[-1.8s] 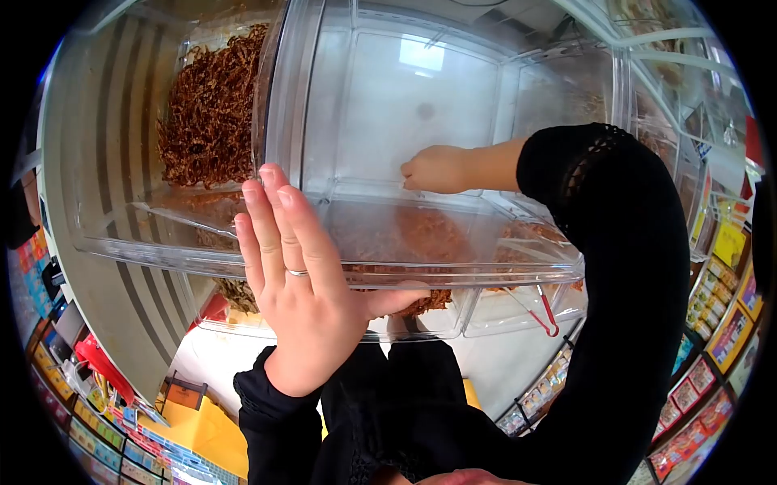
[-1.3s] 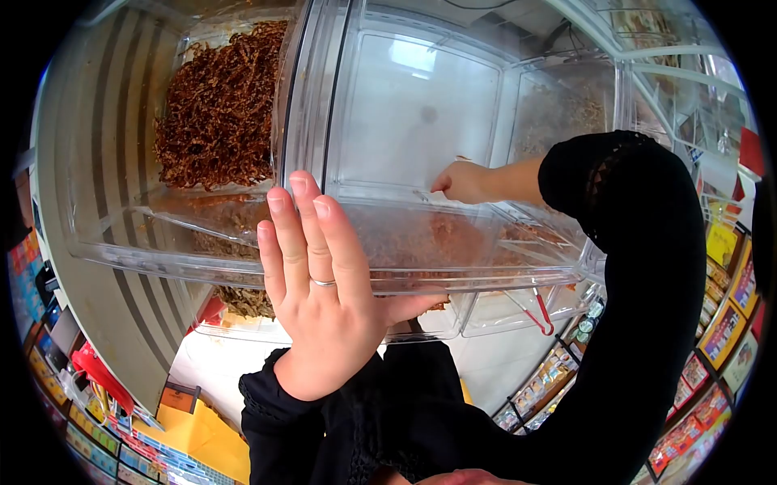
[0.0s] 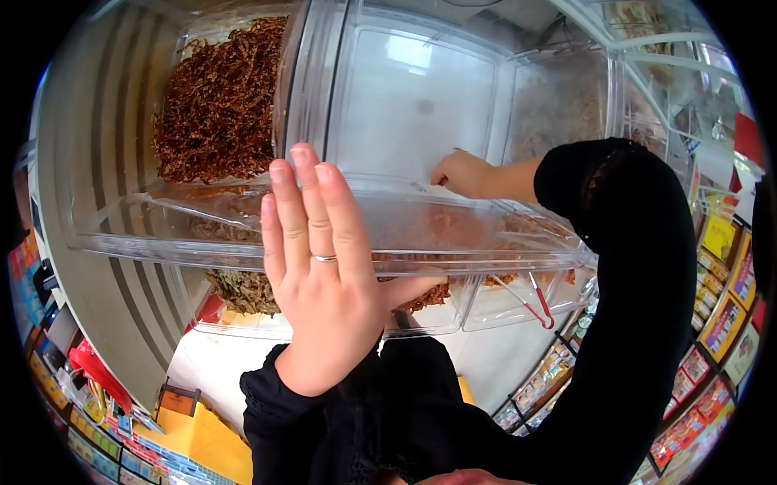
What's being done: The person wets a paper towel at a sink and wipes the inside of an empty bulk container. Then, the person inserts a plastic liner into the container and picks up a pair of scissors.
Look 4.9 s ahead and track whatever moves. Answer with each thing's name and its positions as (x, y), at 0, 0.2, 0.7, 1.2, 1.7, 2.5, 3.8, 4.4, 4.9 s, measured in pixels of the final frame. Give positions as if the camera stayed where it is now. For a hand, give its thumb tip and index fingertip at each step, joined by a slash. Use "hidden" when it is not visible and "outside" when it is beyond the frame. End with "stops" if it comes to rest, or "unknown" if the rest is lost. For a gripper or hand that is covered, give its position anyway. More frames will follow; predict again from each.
crumpled white paper towel: (433, 184) (438, 187) (484, 213) (505, 235) (579, 135) (461, 147) hidden hidden hidden
left hand: (439, 271)/(310, 162) (438, 271)/(313, 162) (439, 259)/(314, 158) (447, 256)/(319, 157) (444, 261)/(320, 157) (431, 254)/(313, 163) (414, 259)/(322, 161) (418, 272)/(323, 164) (419, 271)/(319, 164)
right hand: (442, 183)/(433, 182) (449, 184)/(439, 183) (492, 213)/(477, 212) (519, 237)/(503, 234) (588, 138)/(568, 128) (466, 148)/(460, 144) (485, 76)/(484, 76) (487, 75)/(486, 77) (464, 112)/(469, 113)

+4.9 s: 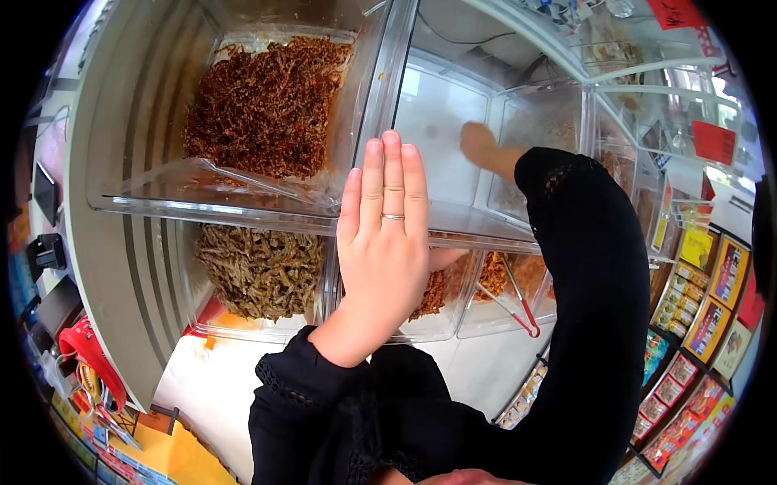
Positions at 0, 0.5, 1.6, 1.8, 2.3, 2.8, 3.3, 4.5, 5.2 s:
crumpled white paper towel: hidden hidden hidden hidden hidden hidden hidden (551, 240) (488, 230)
left hand: (450, 243)/(402, 148) (449, 246)/(404, 148) (448, 250)/(402, 149) (446, 247)/(402, 149) (450, 244)/(402, 149) (466, 232)/(398, 142) (472, 230)/(399, 142) unknown
right hand: (462, 138)/(465, 139) (497, 116)/(499, 114) (493, 148)/(491, 147) (496, 124)/(498, 124) (502, 151)/(503, 151) (514, 210)/(515, 212) (519, 215)/(520, 212) (563, 246)/(547, 235) (505, 238)/(487, 222)

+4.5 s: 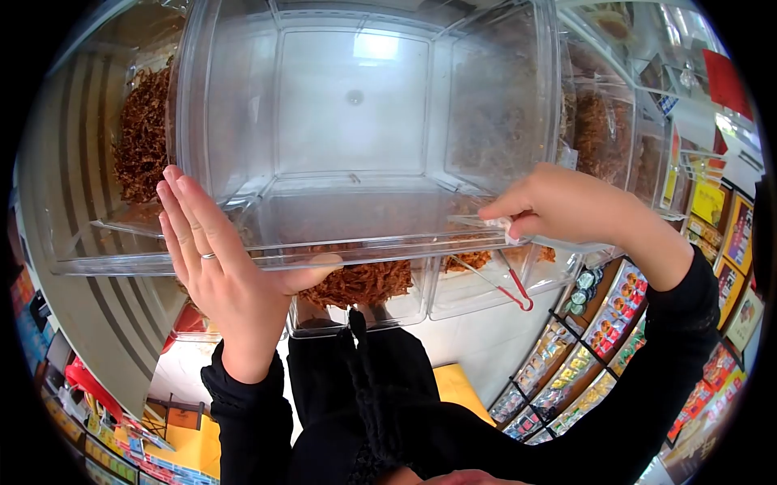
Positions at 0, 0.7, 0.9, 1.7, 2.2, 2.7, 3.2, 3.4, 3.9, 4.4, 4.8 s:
crumpled white paper towel: (499, 226) (367, 235) (303, 243) (255, 164) (356, 150) (339, 175) (319, 228) (321, 140) (343, 176) (353, 196) (403, 160)
right hand: (516, 233)/(493, 218) (399, 242)/(362, 225) (333, 247)/(316, 236) (276, 186)/(252, 153) (362, 155)/(349, 150) (347, 174)/(334, 175) (339, 222)/(316, 222) (340, 150)/(316, 147) (348, 172)/(339, 172) (362, 196)/(353, 193) (411, 163)/(400, 160)

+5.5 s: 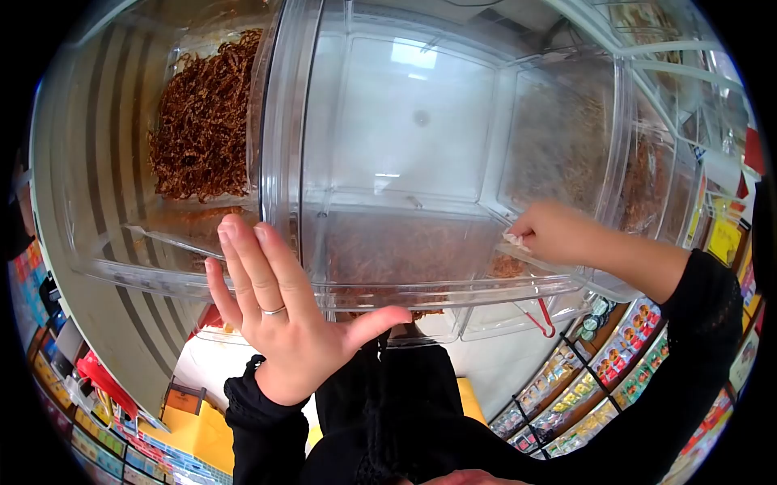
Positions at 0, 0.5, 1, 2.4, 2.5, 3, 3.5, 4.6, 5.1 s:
crumpled white paper towel: (516, 241) (431, 260) (331, 252) (444, 294) (393, 308) (305, 212) (315, 261) (618, 92) (610, 87)
right hand: (518, 241)/(516, 238) (456, 259)/(430, 258) (351, 250)/(333, 243) (468, 298)/(441, 296) (420, 308)/(388, 306) (309, 238)/(302, 204) (337, 271)/(315, 250) (629, 101)/(613, 87) (626, 99)/(622, 95)

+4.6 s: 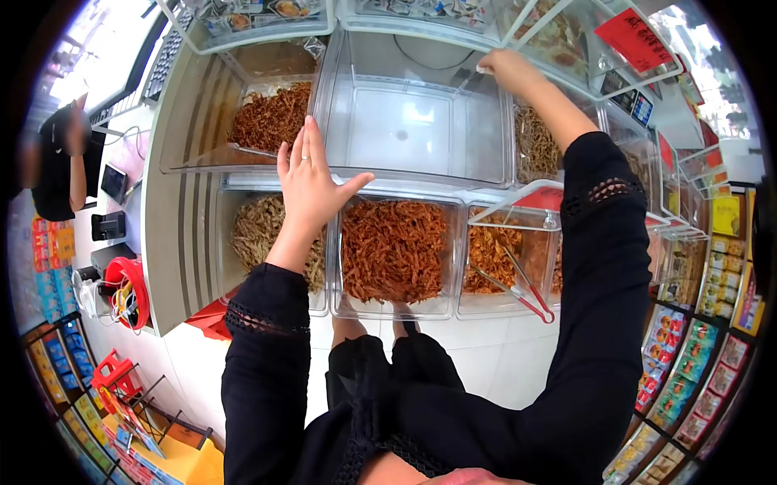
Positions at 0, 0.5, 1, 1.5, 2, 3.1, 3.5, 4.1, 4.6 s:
crumpled white paper towel: (484, 68) (488, 70) (492, 115) (493, 162) (492, 175) (534, 208) (499, 299) (251, 401) hidden
right hand: (491, 69)/(483, 67) (500, 72)/(500, 72) (502, 118)/(505, 120) (501, 167)/(499, 169) (494, 175)/(502, 179) (550, 200)/(534, 195) (508, 295)/(498, 289) (249, 397)/(249, 399) (227, 400)/(230, 392)

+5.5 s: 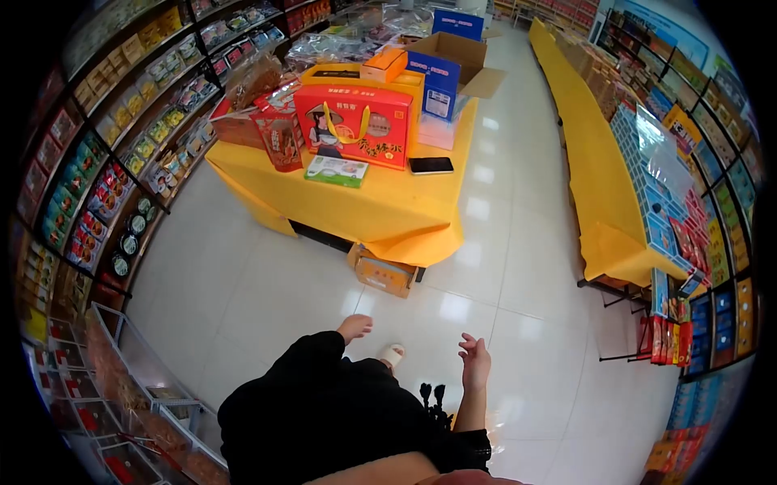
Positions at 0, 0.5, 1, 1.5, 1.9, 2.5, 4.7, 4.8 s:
clear plastic liner bag: (328, 51) (328, 51) (325, 49) (345, 3) (372, 10) (555, 198) hidden hidden
left hand: (372, 320)/(372, 322) (391, 69)/(381, 70) (344, 40)/(344, 44) outside outside (576, 129)/(563, 141) unknown
right hand: (484, 340)/(466, 344) (559, 265)/(558, 260) (542, 147)/(537, 148) (531, 90)/(527, 90) (517, 65)/(513, 64) (515, 108)/(509, 111) unknown

